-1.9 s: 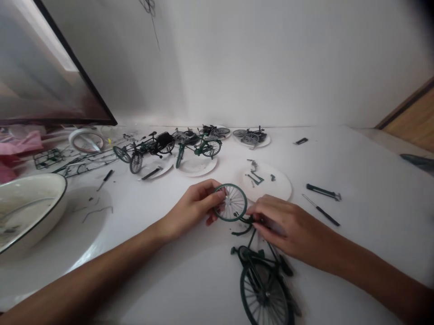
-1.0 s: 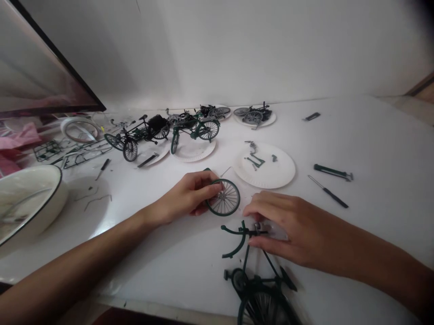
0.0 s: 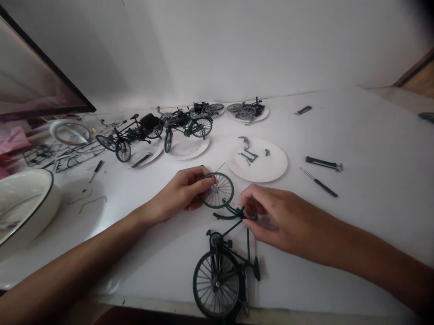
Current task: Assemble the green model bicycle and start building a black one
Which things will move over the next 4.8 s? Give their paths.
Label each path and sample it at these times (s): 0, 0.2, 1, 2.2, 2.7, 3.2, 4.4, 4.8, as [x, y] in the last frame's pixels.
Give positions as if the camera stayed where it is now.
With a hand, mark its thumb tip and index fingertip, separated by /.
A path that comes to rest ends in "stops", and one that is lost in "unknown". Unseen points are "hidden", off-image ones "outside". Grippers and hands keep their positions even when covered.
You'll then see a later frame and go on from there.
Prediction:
green model bicycle frame with rear wheel: [229, 247] [229, 240] [238, 238] [255, 252] [254, 257] [256, 259] [261, 256] [262, 256]
green spoked front wheel: [217, 190] [214, 186] [221, 190] [226, 205] [227, 209] [228, 212] [231, 208] [233, 208]
left hand: [219, 178]/[212, 187] [218, 176]/[210, 183] [221, 182]/[218, 185] [231, 193]/[226, 198] [234, 194]/[229, 201] [236, 197]/[228, 205] [237, 205]/[229, 213] [229, 192]/[221, 211]
right hand: [249, 219]/[246, 212] [245, 213]/[243, 203] [240, 201]/[235, 193] [235, 213]/[245, 220] [234, 219]/[239, 224] [236, 223]/[232, 224] [237, 216]/[240, 223] [239, 219]/[239, 222]

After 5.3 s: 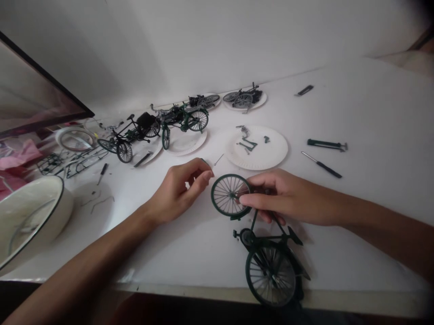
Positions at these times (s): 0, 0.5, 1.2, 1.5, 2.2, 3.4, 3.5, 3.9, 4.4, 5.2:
green model bicycle frame with rear wheel: [264, 238] [262, 224] [260, 222] [260, 221] [260, 222] [262, 214] [263, 214] [263, 215] [265, 217] [268, 220]
green spoked front wheel: [231, 195] [233, 182] [232, 180] [234, 179] [233, 179] [238, 172] [238, 172] [237, 173] [237, 175] [239, 179]
left hand: [210, 172]/[211, 180] [213, 173]/[220, 169] [215, 174]/[219, 175] [215, 183]/[219, 183] [212, 171]/[214, 171] [223, 197]/[232, 202] [222, 196]/[233, 198] [223, 196]/[237, 196] [225, 204]/[246, 202] [241, 222]/[247, 225]
right hand: [238, 204]/[245, 209] [238, 188]/[245, 197] [238, 188]/[248, 196] [240, 184]/[246, 195] [239, 183]/[245, 196] [245, 180]/[248, 188] [245, 180]/[249, 189] [245, 181]/[246, 189] [245, 182]/[250, 191] [248, 184]/[254, 197]

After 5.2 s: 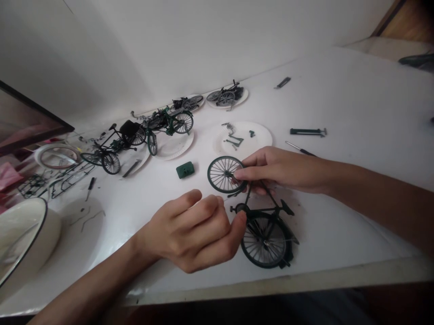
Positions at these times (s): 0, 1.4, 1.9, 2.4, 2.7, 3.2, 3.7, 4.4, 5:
left hand: [231, 217]/[238, 220] [217, 197]/[221, 170] [219, 201]/[223, 173] [236, 225]/[245, 196] [232, 223]/[242, 196] [203, 187]/[213, 171] [188, 159]/[194, 154] [240, 145]/[236, 151] [218, 158]/[217, 151]

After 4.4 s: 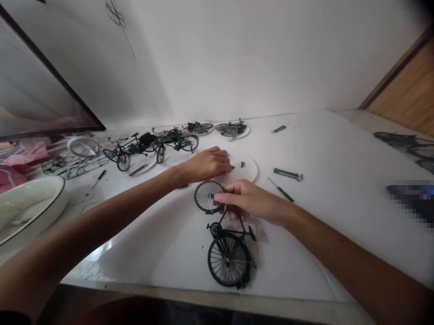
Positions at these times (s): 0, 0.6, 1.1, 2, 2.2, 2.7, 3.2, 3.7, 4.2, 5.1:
tiny silver axle screw: hidden [207, 178] [210, 187] [210, 191] [210, 190] [211, 189] [211, 189] [211, 189] hidden hidden
left hand: [229, 172]/[226, 176] [204, 178]/[205, 173] [209, 187]/[210, 184] [209, 190]/[210, 189] [209, 188]/[208, 186] [209, 187]/[210, 184] [210, 186]/[209, 191] [210, 186]/[207, 190] [215, 187]/[214, 196] [216, 189]/[214, 199]

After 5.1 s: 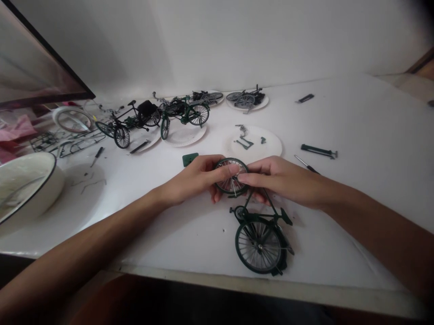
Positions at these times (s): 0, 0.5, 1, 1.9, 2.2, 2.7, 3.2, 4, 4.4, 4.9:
left hand: [243, 167]/[236, 179] [242, 165]/[236, 179] [236, 167]/[233, 176] [238, 166]/[234, 176] [238, 166]/[232, 177] [246, 171]/[237, 177] [244, 174]/[240, 178] [239, 174]/[242, 178] [237, 174]/[240, 178] [244, 177]/[241, 181]
right hand: [238, 180]/[238, 191] [238, 179]/[238, 190] [238, 185]/[241, 194] [238, 187]/[241, 195] [238, 187]/[243, 196] [237, 185]/[239, 193] [237, 185]/[239, 195] [237, 185]/[241, 195] [239, 186]/[244, 196] [236, 187]/[240, 196]

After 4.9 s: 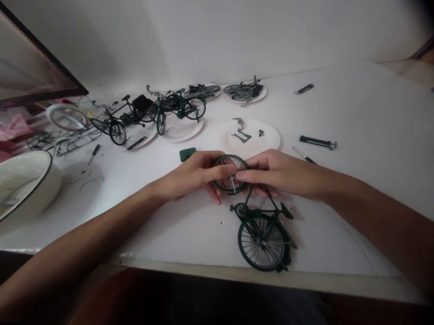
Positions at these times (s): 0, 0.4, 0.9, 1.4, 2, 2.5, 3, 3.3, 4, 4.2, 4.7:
green model bicycle frame with rear wheel: [258, 212] [257, 209] [250, 185] [255, 187] [245, 199] [245, 198] [223, 191] [211, 189] [203, 190] [199, 187] [205, 185]
green spoked front wheel: [231, 173] [229, 169] [231, 147] [234, 143] [234, 148] [230, 151] [238, 147] [237, 149] [233, 153] stops
thin silver fender stay rod: [234, 184] [234, 181] [235, 158] hidden hidden hidden hidden hidden hidden hidden hidden
left hand: [241, 169]/[238, 174] [239, 162]/[236, 170] [227, 148]/[239, 153] [244, 174]/[235, 148] [232, 156]/[234, 143] [231, 156]/[228, 144] [233, 155]/[229, 154] [229, 154]/[229, 155] [226, 156]/[228, 160] [226, 157]/[227, 161] [209, 132]/[210, 133]
right hand: [233, 180]/[238, 189] [234, 176]/[240, 186] [243, 152]/[246, 128] [251, 147]/[235, 136] [240, 145]/[236, 137] [235, 149]/[234, 144] [238, 145]/[237, 143] [236, 150]/[235, 138] [234, 151]/[230, 148] [234, 152]/[229, 151] [237, 147]/[234, 148]

